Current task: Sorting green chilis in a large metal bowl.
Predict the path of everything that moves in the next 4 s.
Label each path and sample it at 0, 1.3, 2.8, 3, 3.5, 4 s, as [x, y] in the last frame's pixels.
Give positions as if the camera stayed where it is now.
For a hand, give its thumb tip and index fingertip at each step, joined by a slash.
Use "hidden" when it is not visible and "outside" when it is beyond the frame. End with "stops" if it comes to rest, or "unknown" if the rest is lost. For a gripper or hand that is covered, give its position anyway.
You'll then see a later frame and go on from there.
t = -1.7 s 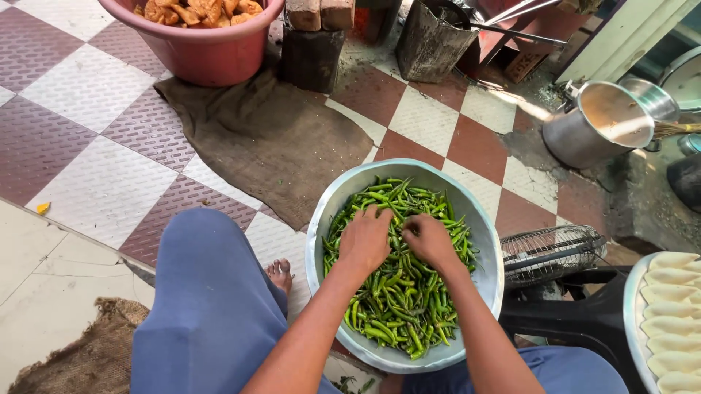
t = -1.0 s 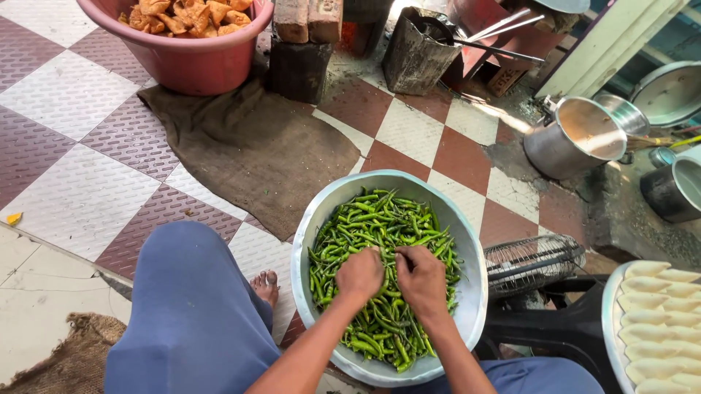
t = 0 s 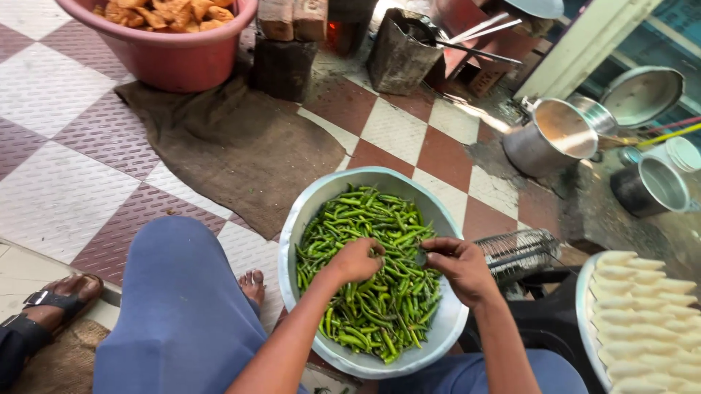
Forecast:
left hand: [379, 261]/[378, 253] [344, 269]/[352, 251] [337, 255]/[335, 246] [340, 257]/[342, 248] [333, 275]/[332, 253] [325, 267]/[323, 253]
right hand: [432, 259]/[426, 247] [435, 250]/[425, 245] [381, 332]/[392, 324] [376, 333]/[386, 329] [439, 290]/[439, 277] [341, 308]/[343, 295]

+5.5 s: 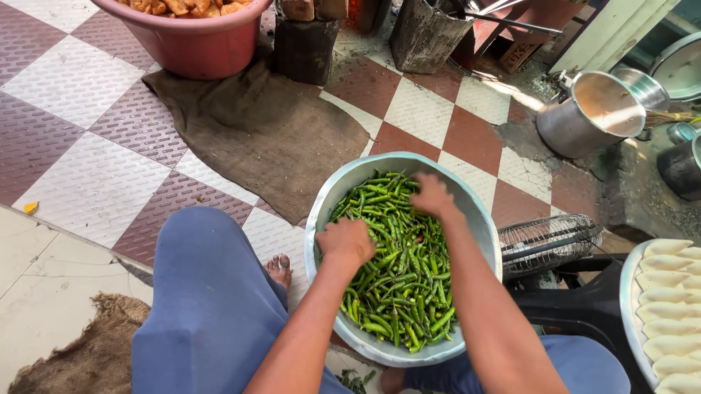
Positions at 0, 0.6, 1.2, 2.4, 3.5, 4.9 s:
left hand: [371, 247]/[360, 233] [358, 250]/[356, 221] [368, 241]/[364, 223] [385, 235]/[381, 250] [404, 273]/[398, 262] [391, 226]/[383, 211]
right hand: [415, 202]/[415, 179] [433, 291]/[420, 273] [482, 240]/[478, 231] [403, 255]/[406, 255] [445, 241]/[442, 239] [405, 241]/[407, 228]

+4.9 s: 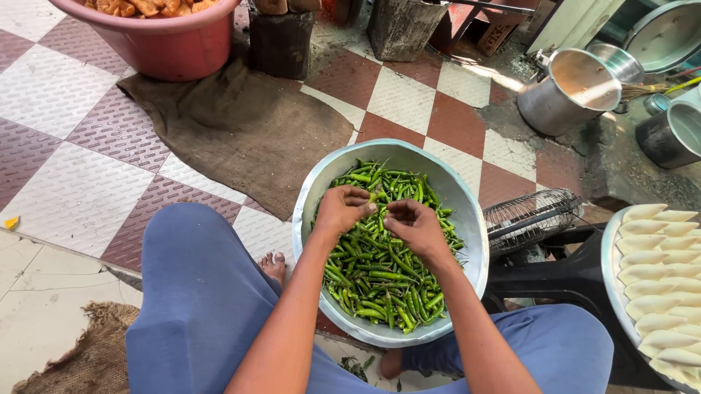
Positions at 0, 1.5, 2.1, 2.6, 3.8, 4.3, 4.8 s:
green chili: [375, 199] [392, 232] hidden hidden hidden hidden hidden
left hand: [373, 210]/[366, 197] [395, 234]/[389, 230] [326, 249]/[323, 240] [395, 281]/[394, 259] [388, 281]/[399, 242] unknown
right hand: [386, 222]/[389, 210] [401, 241]/[398, 237] [408, 264]/[411, 255] [408, 273]/[409, 265] [431, 242]/[432, 250] unknown

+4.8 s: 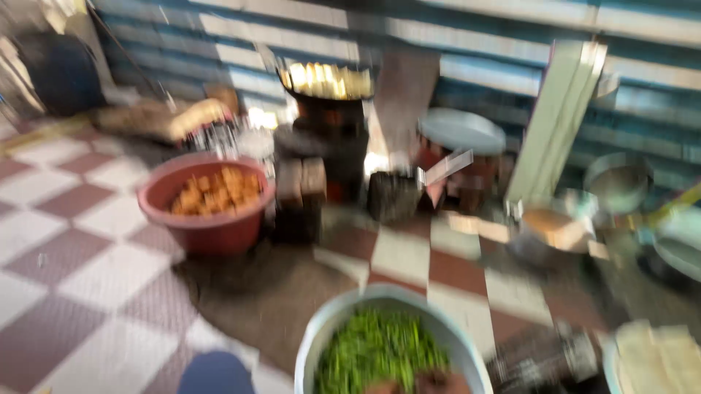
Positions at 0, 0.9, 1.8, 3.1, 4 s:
left hand: [395, 356]/[389, 344] [394, 353]/[383, 352] [359, 353]/[349, 347] outside/[383, 348] [389, 366]/[382, 337]
right hand: [426, 392]/[422, 383] [402, 356]/[398, 354] [409, 331]/[409, 327] [419, 369]/[420, 357] [434, 360]/[432, 362]

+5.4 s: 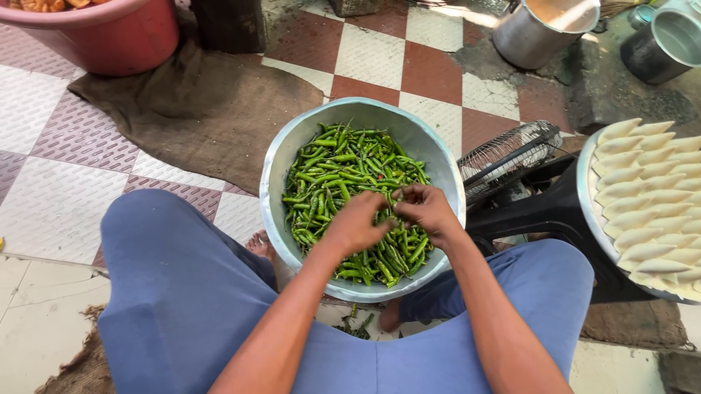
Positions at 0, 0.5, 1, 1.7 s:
left hand: [392, 223]/[382, 211] [380, 202]/[374, 209] [362, 206]/[353, 189] [382, 233]/[368, 227]
right hand: [397, 208]/[397, 196] [391, 191]/[392, 189] [431, 238]/[427, 213] [408, 239]/[419, 229]

